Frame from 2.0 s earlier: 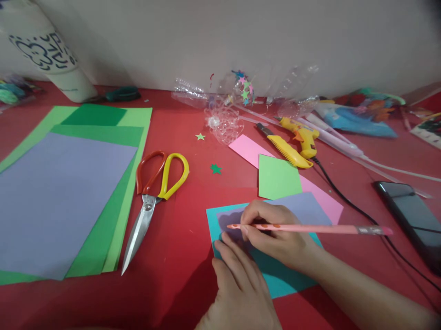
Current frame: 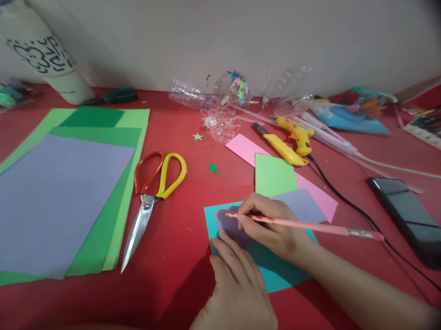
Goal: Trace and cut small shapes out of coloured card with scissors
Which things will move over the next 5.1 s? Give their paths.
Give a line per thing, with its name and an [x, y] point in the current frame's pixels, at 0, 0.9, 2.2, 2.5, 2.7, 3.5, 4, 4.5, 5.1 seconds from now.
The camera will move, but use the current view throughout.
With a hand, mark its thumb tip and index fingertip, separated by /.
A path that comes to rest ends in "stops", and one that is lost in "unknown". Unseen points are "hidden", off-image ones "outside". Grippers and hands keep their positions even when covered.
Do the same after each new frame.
pink pencil: [305, 225] [313, 224] [299, 229] [305, 230] [309, 229] [318, 224] [321, 243] [322, 240] [318, 248]
purple card strip: [293, 205] [291, 204] [291, 205] [290, 205] [291, 204] [295, 201] [293, 203] [294, 203] [284, 203]
right hand: [241, 216]/[244, 226] [250, 223]/[254, 230] [237, 222]/[238, 230] [241, 220]/[244, 230] [244, 220]/[246, 229] [249, 215]/[251, 226] [248, 220]/[247, 225] [249, 218]/[249, 227] [244, 226]/[245, 236]

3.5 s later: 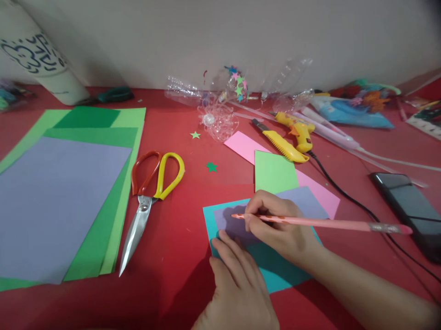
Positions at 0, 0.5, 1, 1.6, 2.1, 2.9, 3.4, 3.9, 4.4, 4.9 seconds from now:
pink pencil: [320, 223] [324, 242] [324, 239] [320, 248] [317, 249] [313, 241] [306, 206] [302, 213] [295, 208] [296, 209]
purple card strip: [296, 199] [294, 201] [295, 201] [284, 202] [280, 201] [282, 201] [252, 226] [299, 199] [291, 196] [291, 197]
left hand: [245, 269]/[237, 247] [244, 271]/[238, 246] [244, 272]/[239, 245] [244, 272]/[241, 244] [246, 273]/[241, 244] [246, 271]/[240, 244] [237, 266]/[236, 240] [221, 264]/[231, 238] [233, 266]/[233, 239] [232, 265]/[233, 238]
right hand: [249, 215]/[251, 226] [248, 219]/[247, 224] [249, 217]/[249, 226] [244, 225]/[245, 236] [241, 229]/[242, 238] [243, 226]/[246, 236] [245, 189]/[248, 196] [242, 213]/[245, 216] [239, 212]/[244, 219] [240, 214]/[245, 220]

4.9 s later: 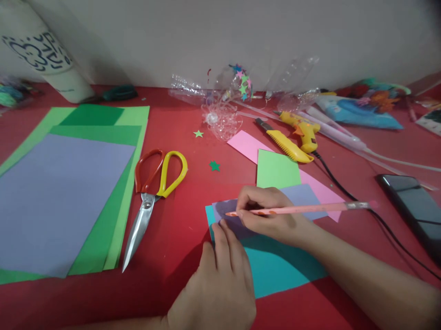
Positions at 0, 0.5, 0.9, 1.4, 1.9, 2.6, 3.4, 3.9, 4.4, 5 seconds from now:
pink pencil: [300, 209] [305, 210] [306, 203] [302, 207] [302, 194] [322, 226] [314, 227] [316, 227] [325, 225] [327, 228]
purple card strip: [295, 197] [294, 196] [296, 194] [294, 196] [265, 225] [285, 198] [280, 198] [284, 197] [280, 197] [280, 197]
right hand: [242, 213]/[248, 220] [245, 213]/[249, 219] [246, 212]/[250, 217] [243, 211]/[248, 216] [245, 199]/[251, 205] [253, 226]/[253, 232] [251, 227]/[252, 237] [250, 220]/[250, 228] [256, 226]/[259, 234] [256, 226]/[257, 235]

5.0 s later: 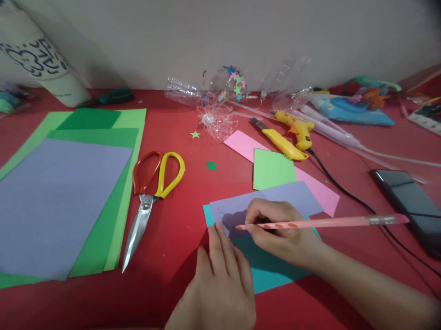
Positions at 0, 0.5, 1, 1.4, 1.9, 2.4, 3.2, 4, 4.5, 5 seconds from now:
pink pencil: [320, 223] [311, 226] [307, 229] [314, 230] [326, 229] [328, 223] [328, 236] [323, 244] [316, 205] [310, 188]
purple card strip: [276, 194] [276, 196] [275, 195] [275, 195] [279, 194] [283, 194] [276, 196] [270, 201] [246, 215] [247, 217]
right hand: [253, 224]/[254, 232] [247, 223]/[246, 231] [243, 224]/[241, 232] [247, 221]/[247, 230] [250, 218]/[252, 227] [254, 218]/[257, 228] [252, 223]/[252, 231] [250, 230]/[248, 241] [252, 208]/[256, 213] [249, 197]/[250, 206]

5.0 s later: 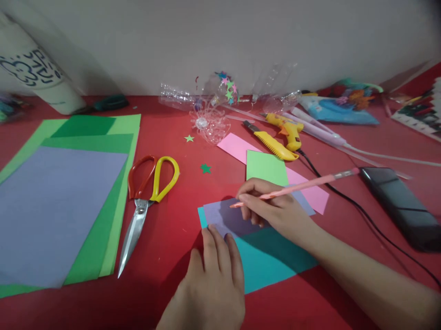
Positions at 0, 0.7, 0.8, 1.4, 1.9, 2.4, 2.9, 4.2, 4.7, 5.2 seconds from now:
pink pencil: [296, 188] [302, 208] [300, 206] [297, 213] [282, 239] [212, 190] [269, 259] [241, 174] stops
red and yellow scissors: [142, 204] [142, 204] [142, 204] [142, 204] [142, 204] [142, 204] [142, 204] [137, 193] [193, 206] [269, 223]
purple card strip: [240, 218] [248, 228] [248, 228] [247, 221] [240, 218] [243, 223] [233, 219] [263, 317] [262, 182] [201, 140]
left hand: [230, 263]/[229, 238] [231, 263]/[228, 239] [230, 264]/[228, 238] [230, 263]/[228, 237] [220, 260]/[226, 235] [201, 245]/[212, 238] [209, 232]/[211, 216] [186, 264]/[185, 250] [174, 187]/[167, 184] [179, 171]/[165, 163]
right hand: [240, 198]/[242, 207] [245, 210]/[243, 216] [244, 210]/[243, 216] [239, 201]/[237, 203] [244, 198]/[231, 193] [243, 180]/[243, 185] [231, 208]/[222, 199] [150, 180]/[143, 185] unknown

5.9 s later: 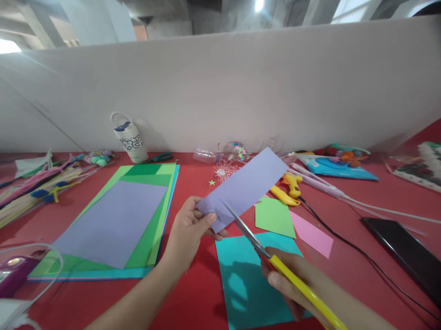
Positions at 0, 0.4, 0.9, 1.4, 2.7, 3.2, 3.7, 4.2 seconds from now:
red and yellow scissors: [270, 258] [268, 259] [267, 261] [295, 260] [275, 213] [268, 232] [265, 248] [266, 252]
purple card strip: [243, 189] [231, 197] [232, 221] [266, 214] [280, 220] stops
small purple card piece: hidden hidden hidden hidden [237, 226] [217, 192] [220, 197] [219, 197]
left hand: [218, 213]/[209, 209] [219, 215]/[210, 209] [231, 229]/[221, 220] [265, 225]/[253, 216] [248, 233]/[240, 233] [227, 200]/[223, 203] [231, 202]/[224, 202] [229, 203]/[228, 208]
right hand: [263, 271]/[274, 281] [258, 267]/[274, 284] [261, 271]/[273, 291] [284, 262]/[284, 284] [248, 225]/[259, 222] [256, 249]/[268, 252] [254, 262]/[259, 267] [257, 265]/[260, 270]

